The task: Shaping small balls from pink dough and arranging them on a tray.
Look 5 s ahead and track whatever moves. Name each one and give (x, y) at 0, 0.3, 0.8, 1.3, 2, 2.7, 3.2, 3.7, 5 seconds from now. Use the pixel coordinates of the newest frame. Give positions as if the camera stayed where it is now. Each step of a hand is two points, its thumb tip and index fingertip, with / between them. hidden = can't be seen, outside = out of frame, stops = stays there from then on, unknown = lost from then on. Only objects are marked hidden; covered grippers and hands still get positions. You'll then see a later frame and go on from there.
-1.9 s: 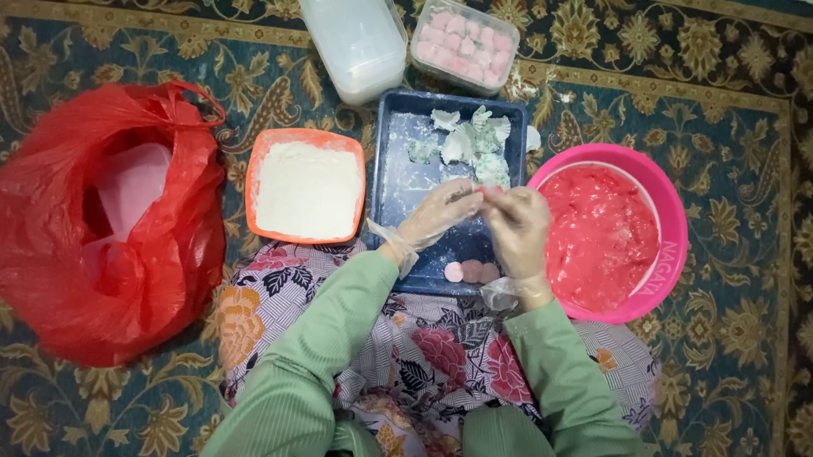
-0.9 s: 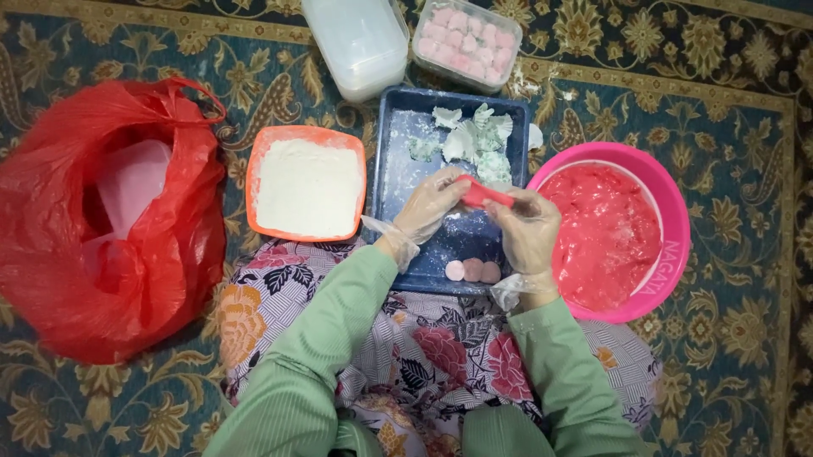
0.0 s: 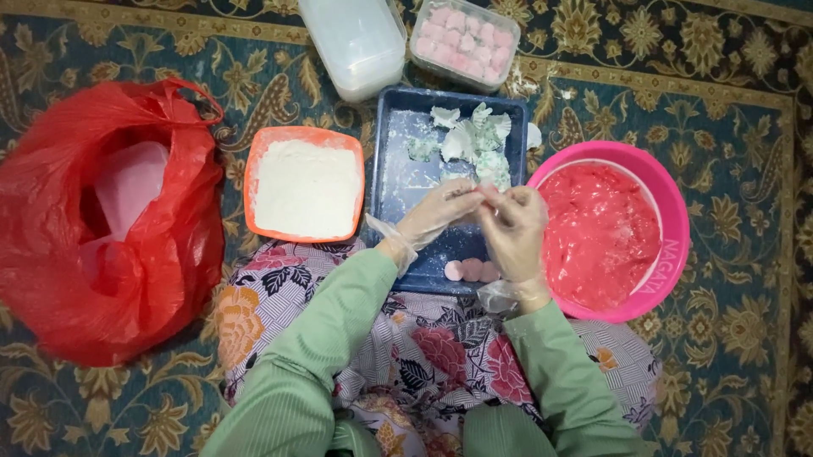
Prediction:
left hand: (484, 195)/(484, 198) (485, 194)/(482, 194) (476, 185)/(476, 187) (472, 180)/(472, 183) (485, 202)/(481, 194) (471, 183)/(471, 182) (476, 184)/(481, 178) (492, 201)/(493, 189) (460, 167)/(466, 169)
right hand: (479, 205)/(487, 186) (464, 214)/(491, 178) (479, 205)/(497, 193) (523, 183)/(533, 172) (467, 217)/(484, 183) (504, 201)/(517, 191) (512, 189)/(523, 168) (469, 208)/(484, 183) (511, 189)/(526, 167)

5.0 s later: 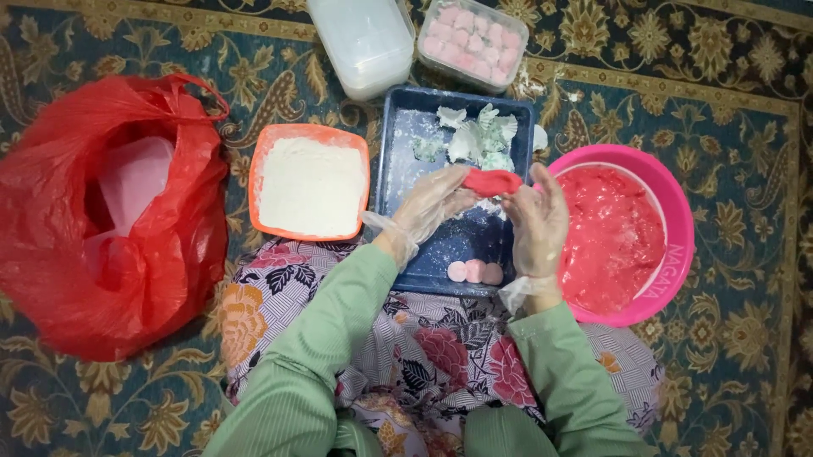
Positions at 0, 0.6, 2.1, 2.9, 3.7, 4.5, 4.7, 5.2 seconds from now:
small piece of pink dough: (492, 183) (483, 203) (488, 204) (483, 197) (489, 196) (481, 204) (481, 202) (477, 198)
left hand: (467, 169)/(473, 171) (495, 197)/(495, 197) (496, 198)/(492, 202) (468, 177)/(472, 180) (492, 193)/(492, 195) (492, 192)/(488, 198) (486, 193)/(484, 198) (473, 181)/(476, 184)
right hand: (518, 192)/(533, 169) (477, 212)/(488, 198) (476, 211)/(486, 191) (490, 208)/(501, 200) (497, 195)/(503, 180) (468, 215)/(485, 190) (470, 206)/(483, 195) (480, 209)/(488, 202)

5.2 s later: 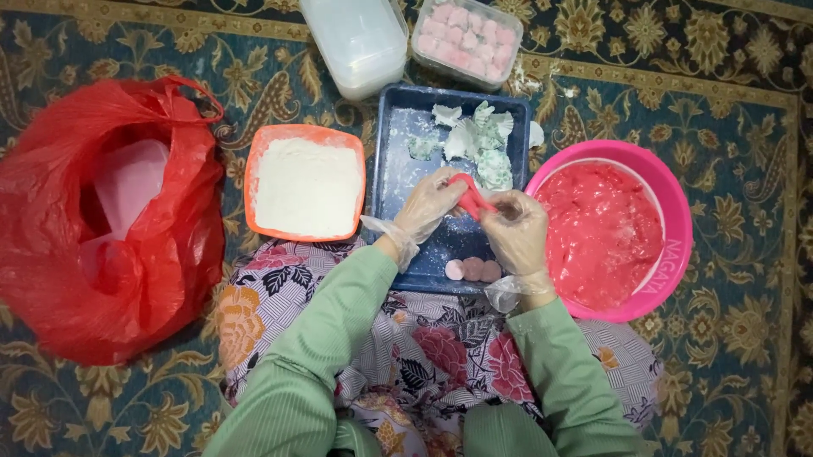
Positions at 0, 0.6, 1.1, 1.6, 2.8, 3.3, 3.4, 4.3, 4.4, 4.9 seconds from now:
left hand: (468, 178)/(471, 182) (460, 170)/(465, 173) (488, 198)/(487, 196) (484, 193)/(481, 201) (480, 199)/(476, 206) (482, 195)/(476, 208) (482, 197)/(476, 209) (479, 196)/(476, 206) (479, 197)/(476, 207) (472, 191)/(470, 200)
right hand: (476, 207)/(483, 199) (483, 201)/(494, 191) (478, 202)/(483, 187) (470, 207)/(485, 184) (463, 206)/(478, 186) (459, 206)/(473, 186) (460, 205)/(473, 187) (460, 205)/(472, 186) (460, 205)/(473, 186) (470, 203)/(479, 194)

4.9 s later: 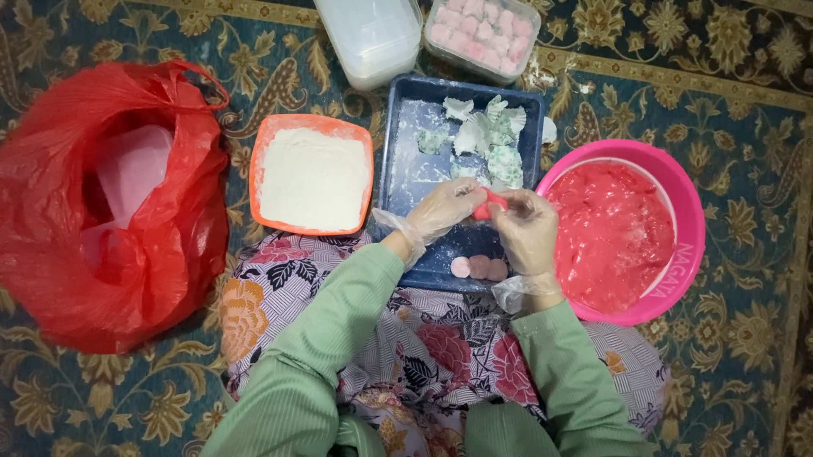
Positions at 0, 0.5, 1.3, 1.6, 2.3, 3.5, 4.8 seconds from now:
small piece of pink dough: (489, 203) (491, 192) (494, 191) (486, 197) (473, 179) (492, 198) (485, 201)
left hand: (484, 189)/(481, 199) (473, 174)/(478, 182) (494, 179)/(497, 185) (502, 197)/(497, 198) (455, 154)/(463, 156) (487, 184)/(485, 187) (488, 197)/(484, 193)
right hand: (481, 202)/(490, 192) (515, 196)/(520, 189) (483, 202)/(508, 174) (481, 206)/(494, 192) (491, 202)/(503, 191) (501, 197)/(512, 188) (472, 208)/(486, 190)

